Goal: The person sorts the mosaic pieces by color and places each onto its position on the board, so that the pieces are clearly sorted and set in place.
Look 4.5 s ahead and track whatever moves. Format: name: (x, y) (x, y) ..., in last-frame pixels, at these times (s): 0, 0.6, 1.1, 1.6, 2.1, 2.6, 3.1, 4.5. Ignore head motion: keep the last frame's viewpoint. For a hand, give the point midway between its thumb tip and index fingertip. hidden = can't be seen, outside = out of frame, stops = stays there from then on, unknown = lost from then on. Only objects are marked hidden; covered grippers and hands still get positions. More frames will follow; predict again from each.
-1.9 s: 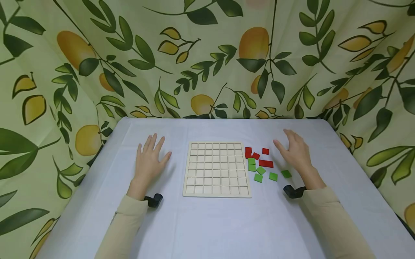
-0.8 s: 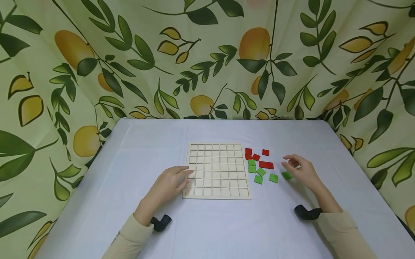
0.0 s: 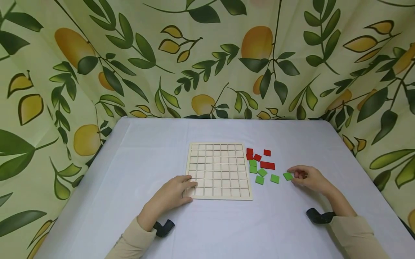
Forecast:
green square mosaic tile: (288, 176) (288, 175) (281, 173) (269, 172) (262, 171) (258, 170) (252, 168) (234, 164)
right hand: (294, 179) (294, 179) (287, 177) (275, 175) (268, 174) (264, 173) (257, 172) (239, 167)

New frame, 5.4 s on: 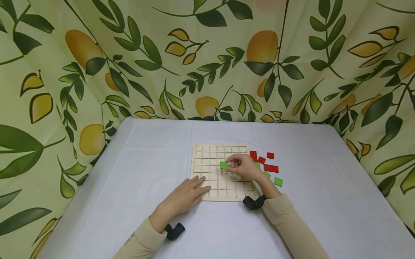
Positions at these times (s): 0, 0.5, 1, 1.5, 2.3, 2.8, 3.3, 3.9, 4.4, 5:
green square mosaic tile: (224, 165) (217, 164) (212, 162) (205, 161) (198, 160) stops
right hand: (228, 169) (221, 168) (215, 165) (208, 164) (201, 162) (201, 163) (200, 164) (203, 162) (209, 165) (215, 171)

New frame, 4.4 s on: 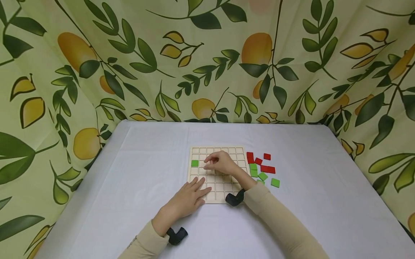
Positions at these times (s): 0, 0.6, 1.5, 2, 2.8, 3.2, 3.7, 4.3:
right hand: (206, 167) (212, 173) (233, 173) (248, 172) (271, 176) (279, 182) (280, 185) (281, 186)

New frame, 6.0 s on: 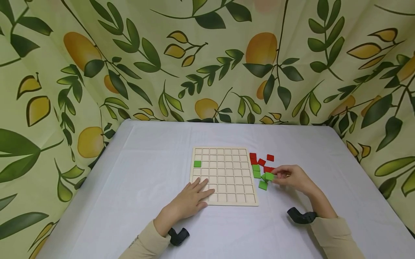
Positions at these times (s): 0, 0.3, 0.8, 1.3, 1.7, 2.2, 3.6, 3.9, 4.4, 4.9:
green square mosaic tile: (269, 176) (265, 174) (261, 173) (255, 171) (250, 171) (247, 170) (235, 167) (232, 166) (227, 165) (224, 164)
right hand: (275, 179) (272, 177) (267, 175) (260, 174) (256, 175) (252, 173) (240, 170) (237, 169) (232, 168) (228, 166)

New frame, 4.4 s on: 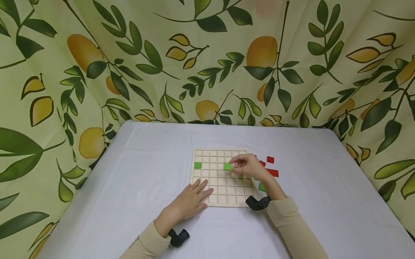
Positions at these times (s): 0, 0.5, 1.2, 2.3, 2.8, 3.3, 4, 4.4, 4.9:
green square mosaic tile: (228, 166) (224, 165) (218, 164) (209, 163) (207, 164) stops
right hand: (232, 169) (229, 168) (222, 167) (213, 166) stops

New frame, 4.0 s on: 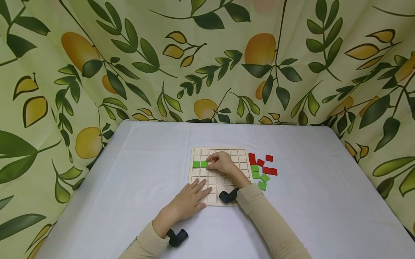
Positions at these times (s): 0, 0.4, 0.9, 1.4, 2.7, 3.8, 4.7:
right hand: (207, 166) (208, 166) (210, 166) (213, 167) (232, 172) (249, 171) (260, 174)

